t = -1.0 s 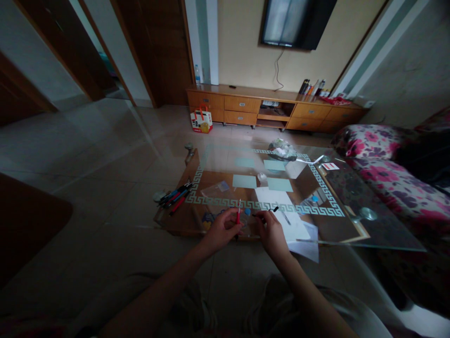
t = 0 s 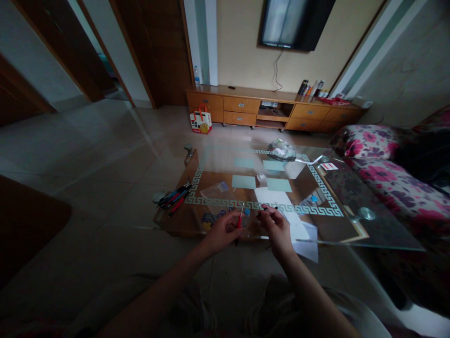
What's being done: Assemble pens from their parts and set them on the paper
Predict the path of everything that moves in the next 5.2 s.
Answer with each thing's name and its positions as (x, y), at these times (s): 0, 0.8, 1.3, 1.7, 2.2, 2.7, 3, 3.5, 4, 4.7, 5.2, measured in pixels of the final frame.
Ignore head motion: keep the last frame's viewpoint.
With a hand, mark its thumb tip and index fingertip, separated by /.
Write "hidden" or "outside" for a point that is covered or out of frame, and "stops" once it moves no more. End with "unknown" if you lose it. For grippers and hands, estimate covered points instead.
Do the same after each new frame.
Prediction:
red pen with black trim: (240, 222) (245, 235) (244, 234) (243, 233) (242, 230) (241, 227) (240, 226) (239, 226) stops
dark pen front barrel section: (264, 211) (262, 210) (258, 211) (251, 218) (250, 221) (250, 222) (249, 223) (248, 223) (246, 225) stops
left hand: (246, 230)/(244, 218) (249, 245)/(250, 232) (248, 245)/(250, 233) (248, 242)/(248, 226) (248, 237)/(248, 228) (244, 230)/(247, 224) (243, 230)/(248, 224) (240, 229)/(244, 228) (238, 228)/(243, 227) stops
right hand: (264, 212)/(263, 208) (265, 212)/(265, 205) (259, 215)/(259, 207) (255, 218)/(254, 210) (253, 220)/(253, 214) (253, 219)/(256, 220) (251, 221)/(257, 227) (250, 225)/(251, 224) (250, 226)/(251, 225) (250, 225)/(250, 232) (247, 227)/(248, 230)

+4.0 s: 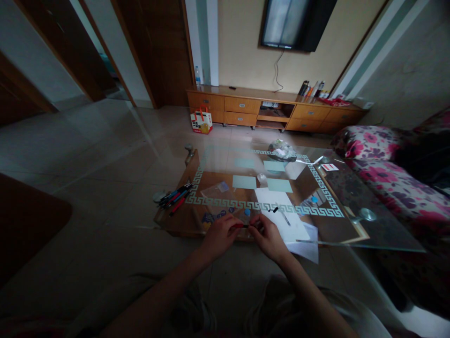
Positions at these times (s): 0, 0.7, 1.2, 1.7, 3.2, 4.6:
black pen grip sleeve: (276, 209) (276, 209) (276, 209) (276, 209) (276, 209) (258, 214)
right hand: (250, 226)/(252, 225) (250, 225)/(251, 233) (248, 227)/(249, 231) (249, 226)/(250, 231) (265, 216)/(276, 204) (264, 214)/(262, 212)

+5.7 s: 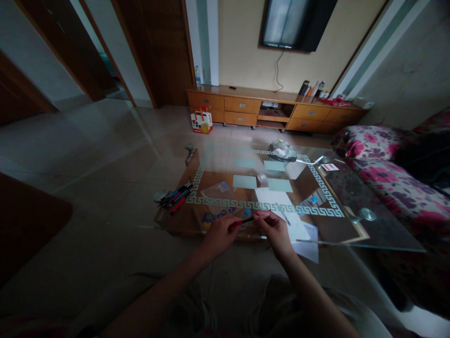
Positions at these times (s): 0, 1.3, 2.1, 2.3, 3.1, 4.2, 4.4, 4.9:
black pen grip sleeve: (252, 218) (247, 225) (246, 228) (245, 228) (244, 224) (241, 221) stops
small silver pen tip cone: (270, 210) (270, 210) (270, 210) (270, 210) (268, 209) (262, 213) (259, 214) (252, 219)
right hand: (257, 217)/(257, 214) (250, 224)/(250, 228) (250, 225)/(250, 234) (248, 227)/(248, 232) (265, 221)/(268, 209) (264, 216)/(261, 212) (259, 216)/(259, 213) (254, 220)/(254, 218)

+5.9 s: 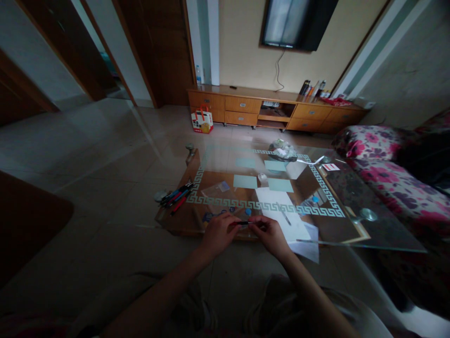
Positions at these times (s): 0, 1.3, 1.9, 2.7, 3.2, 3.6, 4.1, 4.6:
red pen with black trim: (235, 223) (235, 224) (237, 224) (239, 226) (243, 226) (253, 224) stops
black pen grip sleeve: (243, 223) (244, 223) (245, 223) (247, 224) (249, 221) (261, 215) (258, 215) (256, 212)
small silver pen tip cone: (250, 223) (250, 223) (251, 223) (254, 224) (257, 217) hidden hidden hidden
left hand: (239, 227)/(242, 223) (240, 227)/(242, 223) (242, 228)/(244, 224) (240, 228)/(243, 227) (244, 231)/(246, 224) (244, 241)/(252, 225) (250, 247)/(250, 232) (249, 248)/(250, 228)
right hand: (251, 226)/(250, 223) (253, 223)/(253, 226) (254, 221)/(255, 231) (256, 220)/(255, 230) (254, 220)/(256, 222) (266, 212)/(265, 214) (262, 214)/(260, 215) (257, 218)/(257, 214)

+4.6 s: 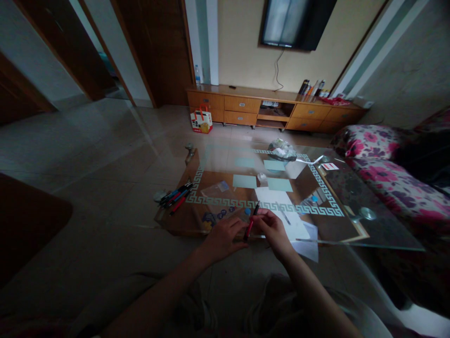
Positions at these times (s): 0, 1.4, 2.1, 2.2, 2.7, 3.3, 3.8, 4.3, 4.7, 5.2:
red pen with black trim: (250, 226) (283, 208) (291, 211) stops
red pen with black trim: (178, 205) (178, 205) (197, 198) (199, 197) (221, 201) (234, 220) (234, 225) (235, 226) stops
small silver pen tip cone: hidden hidden hidden hidden (220, 179) (251, 214) (250, 224) hidden hidden hidden
left hand: (248, 247)/(249, 227) (220, 215)/(223, 205) unknown
right hand: (256, 217)/(256, 214) (285, 204)/(287, 203) (281, 207)/(278, 205) (279, 208)/(277, 206) (272, 213)/(269, 211) (257, 219)/(256, 212) (250, 225)/(249, 225) (249, 225)/(248, 238) stops

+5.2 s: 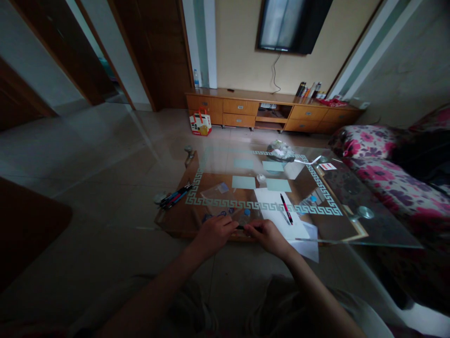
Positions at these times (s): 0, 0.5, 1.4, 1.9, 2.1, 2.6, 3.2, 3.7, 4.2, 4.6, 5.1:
small silver pen tip cone: hidden (243, 226) (246, 226) (246, 226) (246, 225) (248, 221) (269, 215) (269, 218) (270, 219) (270, 221) hidden
left hand: (235, 230)/(239, 229) (235, 231)/(238, 228) (234, 230)/(238, 225) (235, 230)/(238, 226) (234, 230)/(238, 225) (233, 228)/(235, 223) (232, 226)/(234, 221) (232, 226)/(234, 222) (232, 227)/(234, 223) (232, 227)/(234, 223) (234, 231)/(237, 226)
right hand: (247, 227)/(247, 237) (245, 227)/(246, 223) (246, 227)/(246, 228) (248, 222)/(250, 236) (247, 224)/(250, 232) (248, 223)/(248, 223) (272, 217)/(271, 216) (274, 219)/(271, 218) (274, 219)/(271, 218) (273, 220)/(270, 218) (260, 214)/(258, 216)

